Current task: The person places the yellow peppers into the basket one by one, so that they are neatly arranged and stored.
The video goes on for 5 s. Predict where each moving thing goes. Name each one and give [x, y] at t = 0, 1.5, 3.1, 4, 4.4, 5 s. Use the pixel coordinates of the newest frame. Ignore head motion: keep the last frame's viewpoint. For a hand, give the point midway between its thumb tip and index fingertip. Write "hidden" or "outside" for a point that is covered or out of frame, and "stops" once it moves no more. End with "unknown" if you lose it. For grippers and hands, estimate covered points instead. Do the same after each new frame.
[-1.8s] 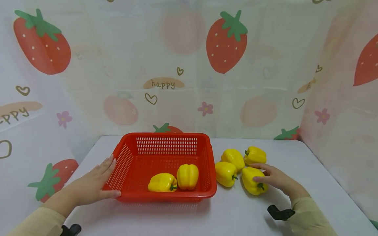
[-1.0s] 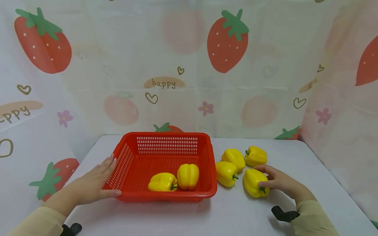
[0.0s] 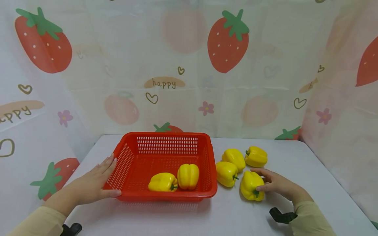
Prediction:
yellow bell pepper: [252, 186] [252, 171] [222, 147] [198, 146] [194, 146] [191, 148]
right hand: [245, 173] [246, 161] [219, 141] [195, 139] [190, 139] [188, 141]

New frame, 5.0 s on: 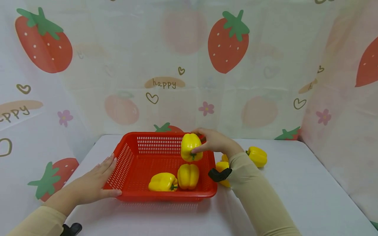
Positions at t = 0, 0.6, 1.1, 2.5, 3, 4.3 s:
yellow bell pepper: [191, 147] [191, 153] [154, 164] stops
right hand: [188, 141] [189, 141] [191, 142] [212, 140] [221, 146] [225, 164]

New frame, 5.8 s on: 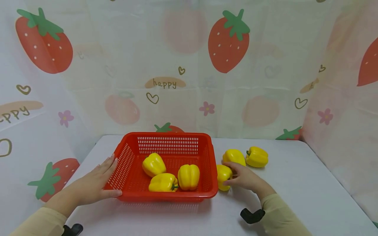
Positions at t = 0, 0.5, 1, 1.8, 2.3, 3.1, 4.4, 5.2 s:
yellow bell pepper: [223, 178] [224, 178] [226, 173] [234, 156] [233, 148] [221, 142] [194, 140] [191, 143]
right hand: [217, 168] [218, 169] [223, 166] [231, 152] [231, 144] [219, 138] [194, 135] [191, 138]

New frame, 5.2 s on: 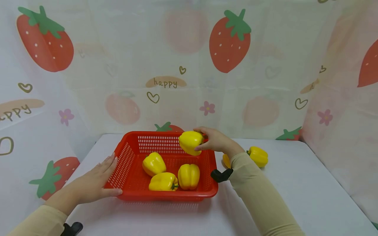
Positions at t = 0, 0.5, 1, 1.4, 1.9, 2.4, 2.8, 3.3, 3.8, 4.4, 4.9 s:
yellow bell pepper: [191, 142] [193, 150] [193, 155] stops
right hand: [191, 138] [192, 139] [193, 140] [194, 139] [204, 136] [214, 135] [220, 136] [229, 141] [234, 146] [233, 149] [231, 152]

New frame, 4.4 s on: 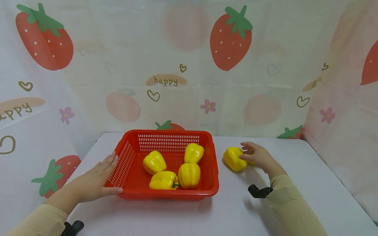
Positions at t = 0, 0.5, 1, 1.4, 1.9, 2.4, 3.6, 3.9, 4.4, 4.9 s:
yellow bell pepper: [235, 159] [233, 159] [230, 160] [228, 161] [227, 161] [227, 161] [229, 157] [232, 154] [236, 147] [236, 143]
right hand: [234, 147] [232, 151] [229, 154] [228, 154] [226, 156] [225, 156] [229, 153] [231, 149] [235, 143] [235, 139]

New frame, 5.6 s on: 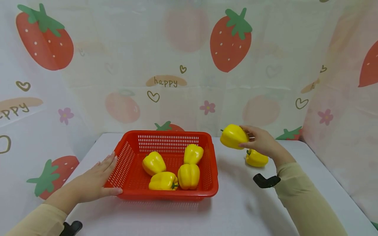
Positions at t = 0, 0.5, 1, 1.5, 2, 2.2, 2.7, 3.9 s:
yellow bell pepper: [234, 136] [225, 133] [208, 134] [193, 137] [184, 138] [182, 140] [177, 143] [173, 158]
right hand: [232, 134] [223, 132] [208, 131] [193, 134] [186, 136] [183, 137] [178, 140] [182, 140]

